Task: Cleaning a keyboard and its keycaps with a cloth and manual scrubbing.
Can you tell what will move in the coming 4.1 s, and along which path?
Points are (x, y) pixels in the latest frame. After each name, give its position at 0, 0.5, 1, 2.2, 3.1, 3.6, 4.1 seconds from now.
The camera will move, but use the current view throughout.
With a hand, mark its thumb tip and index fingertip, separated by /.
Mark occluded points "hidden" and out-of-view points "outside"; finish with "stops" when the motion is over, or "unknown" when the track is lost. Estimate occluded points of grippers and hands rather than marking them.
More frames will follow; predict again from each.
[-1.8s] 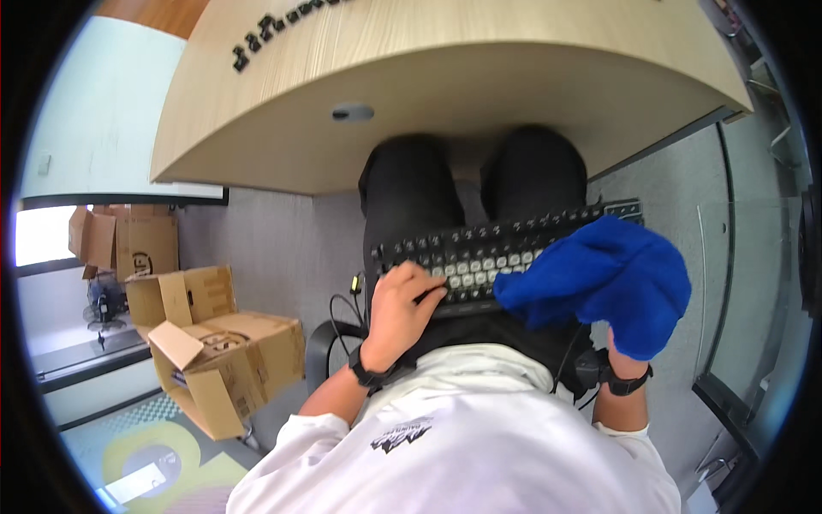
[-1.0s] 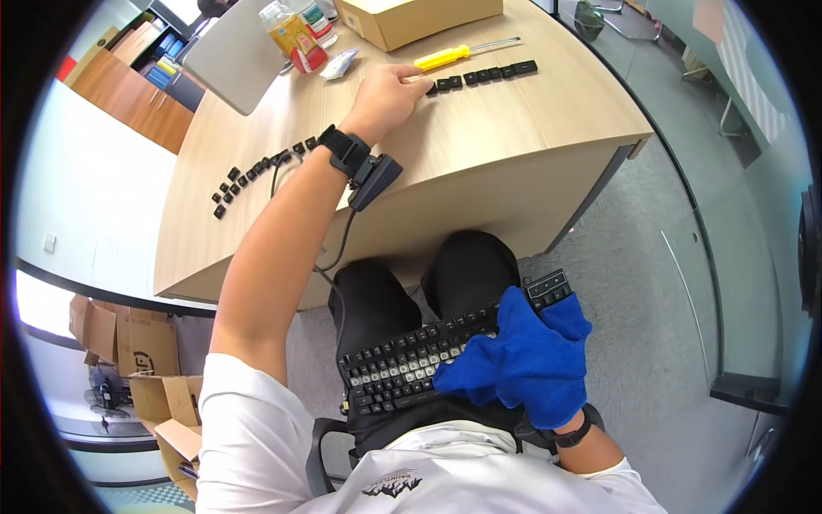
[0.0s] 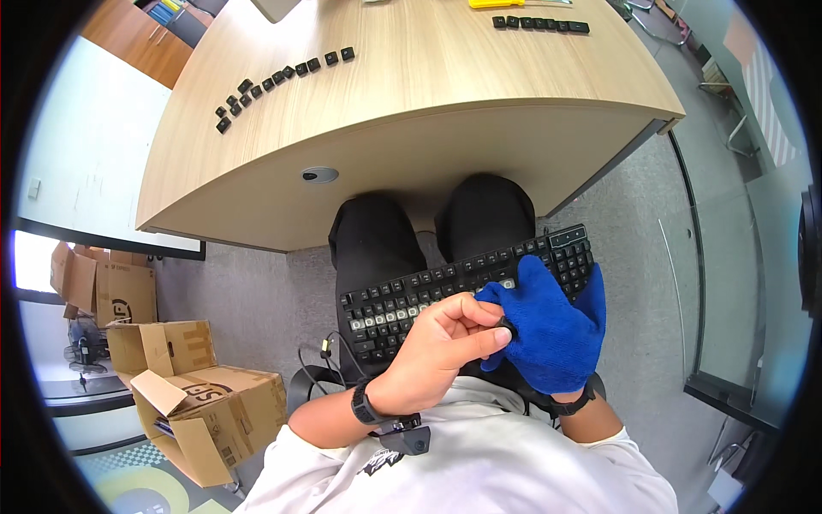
blue cleaning cloth: (550, 326) (550, 328) (549, 323) (538, 319) (547, 307) (556, 305) (549, 305)
black keycap: (506, 330) (513, 337) hidden (503, 328) (432, 294) hidden hidden
left hand: (498, 333)/(490, 323) (501, 334)/(496, 315) (498, 332)/(492, 307) (486, 337)/(483, 314) (429, 308)/(436, 289) (418, 332)/(421, 323) (415, 328)/(420, 321)
right hand: (484, 325)/(508, 280) (480, 336)/(509, 278) (490, 332)/(504, 286) (481, 320)/(506, 278) (525, 311)/(523, 286) (553, 303)/(556, 284) (540, 305)/(555, 274)

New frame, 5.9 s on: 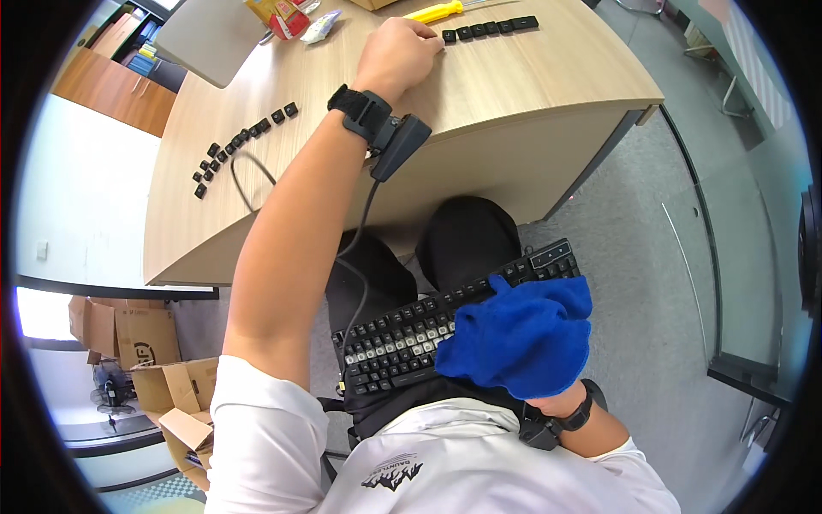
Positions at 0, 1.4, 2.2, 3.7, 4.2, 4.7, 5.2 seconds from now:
blue cleaning cloth: (524, 334) (526, 338) (532, 317) (496, 327) stops
black keycap: (448, 36) (400, 343) (418, 359) (460, 352) (460, 358) (460, 364) (460, 371)
left hand: (442, 44)/(430, 38) (403, 358)/(393, 334) (421, 373)/(420, 350) (450, 356)/(448, 342) (463, 349)/(455, 338) (467, 363)/(467, 338) (452, 367)/(446, 346)
right hand: (488, 339)/(479, 313) (485, 335)/(482, 297) (462, 354)/(462, 311) (454, 330)/(450, 301) (454, 332)/(454, 310) (467, 345)/(455, 314) (452, 349)/(457, 325)

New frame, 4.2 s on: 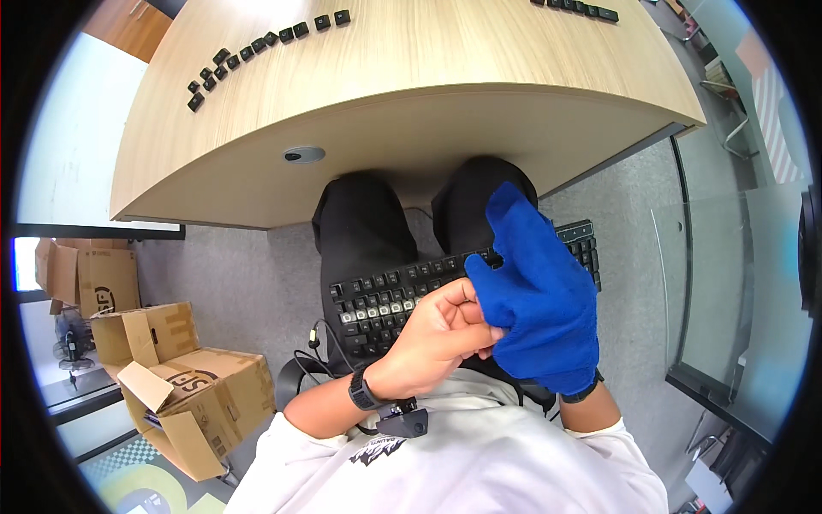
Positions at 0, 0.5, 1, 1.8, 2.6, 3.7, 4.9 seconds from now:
blue cleaning cloth: (539, 296) (540, 298) (540, 298) (537, 304) (566, 298) (564, 292) (577, 296)
black keycap: (500, 326) (500, 333) (500, 340) (496, 321) (410, 297) hidden hidden
left hand: (502, 316)/(491, 304) (504, 333)/(504, 305) (491, 335)/(485, 312) (480, 335)/(479, 318) (408, 312)/(409, 289) (419, 325)/(427, 314) (524, 7)/outside
right hand: (491, 297)/(500, 273) (501, 312)/(497, 277) (490, 315)/(505, 289) (511, 318)/(516, 284) (541, 289)/(541, 255) (551, 279)/(551, 253) (538, 293)/(551, 266)

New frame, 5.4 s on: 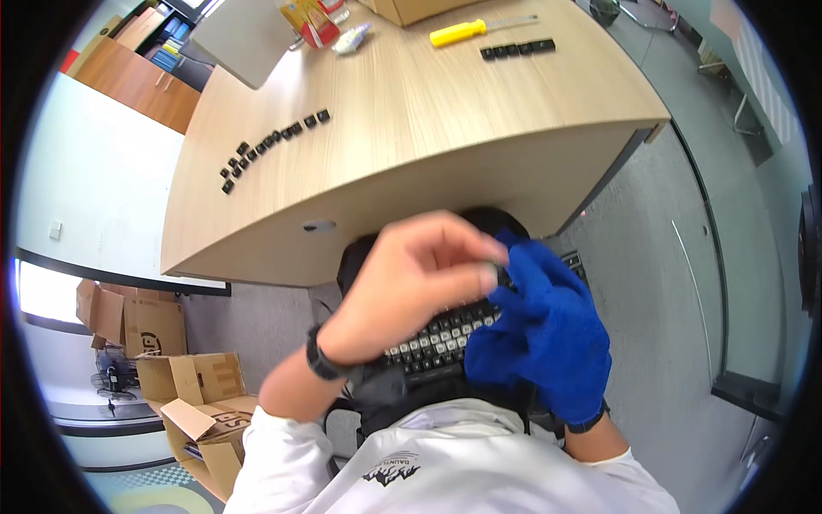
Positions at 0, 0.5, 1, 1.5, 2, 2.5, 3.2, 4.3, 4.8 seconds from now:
blue cleaning cloth: (545, 329) (534, 346) (530, 341) (536, 340) (535, 342) (539, 339) (549, 330) (585, 326) (584, 325)
black keycap: (498, 271) (490, 367) (495, 365) (499, 364) (496, 353) (496, 357) (424, 337) hidden hidden
left hand: (488, 282)/(488, 255) (481, 372)/(481, 357) (491, 365)/(489, 348) (488, 361)/(488, 344) (482, 361)/(473, 343) (482, 364)/(487, 352) (420, 346)/(420, 334) (437, 349)/(443, 343) (439, 346)/(441, 339)
right hand: (497, 332)/(513, 278) (480, 346)/(476, 311) (478, 344)/(479, 312) (487, 340)/(494, 319) (485, 339)/(498, 326) (489, 342)/(495, 323) (512, 331)/(514, 323) (555, 330)/(564, 310) (564, 327)/(584, 294)

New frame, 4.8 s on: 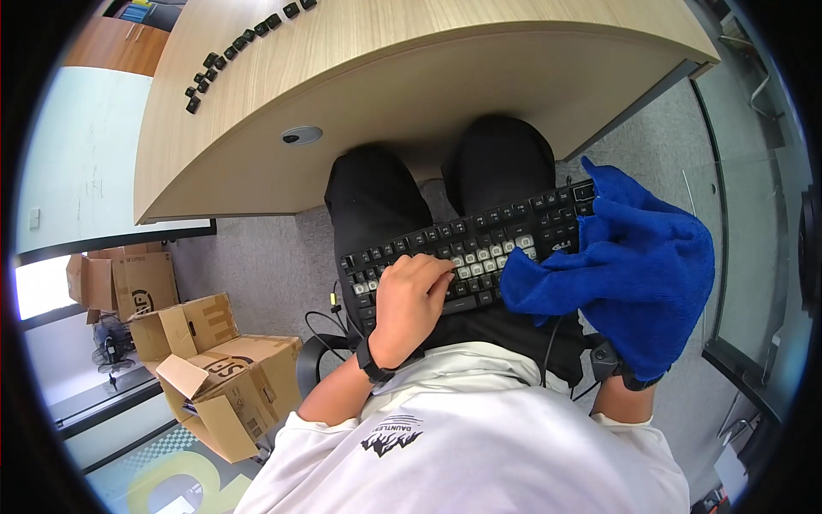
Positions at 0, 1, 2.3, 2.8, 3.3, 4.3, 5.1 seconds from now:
blue cleaning cloth: (627, 263) (621, 273) (597, 297) (585, 296) (587, 286) (582, 286) (580, 283)
black keycap: outside outside (541, 307) (545, 320) hidden hidden (530, 299)
left hand: (447, 277)/(449, 268) (464, 70)/(451, 34) (533, 316)/(537, 295) (534, 317)/(528, 300) (548, 313)/(540, 293) (532, 316)/(524, 295) (514, 307)/(509, 296)
right hand: (604, 263)/(628, 226) (557, 271)/(603, 233) (539, 270)/(563, 244) (517, 281)/(531, 247) (526, 277)/(545, 260) (530, 277)/(543, 259) (526, 288)/(535, 269)

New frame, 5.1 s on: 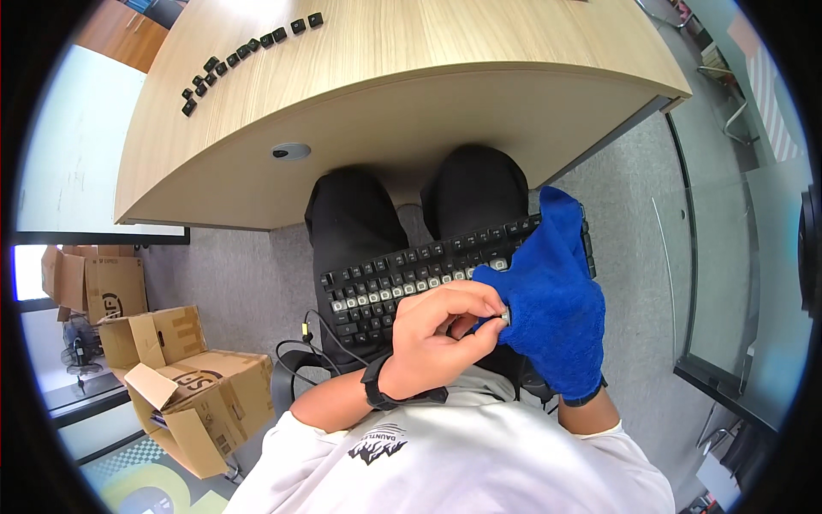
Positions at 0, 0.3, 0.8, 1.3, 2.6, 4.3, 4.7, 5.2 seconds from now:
blue cleaning cloth: (551, 301) (553, 298) (565, 294) (569, 290) (563, 290) (567, 298) (581, 291) (561, 301)
black keycap: (505, 315) (505, 306) (456, 269) hidden hidden hidden hidden hidden
black keycap: hidden hidden hidden hidden hidden (517, 40) (564, 264) (525, 321)
left hand: (490, 323)/(486, 311) (492, 314)/(495, 295) (448, 283)/(451, 265) (435, 300)/(442, 291) (430, 292)/(432, 251) (519, 40)/(516, 24) (534, 255)/(547, 235) (512, 313)/(515, 307)
right hand: (501, 306)/(509, 288) (498, 304)/(509, 280) (519, 292)/(532, 274) (533, 285)/(535, 275) (513, 291)/(527, 266) (525, 318)/(528, 322) (527, 282)/(560, 203) (512, 293)/(512, 273)

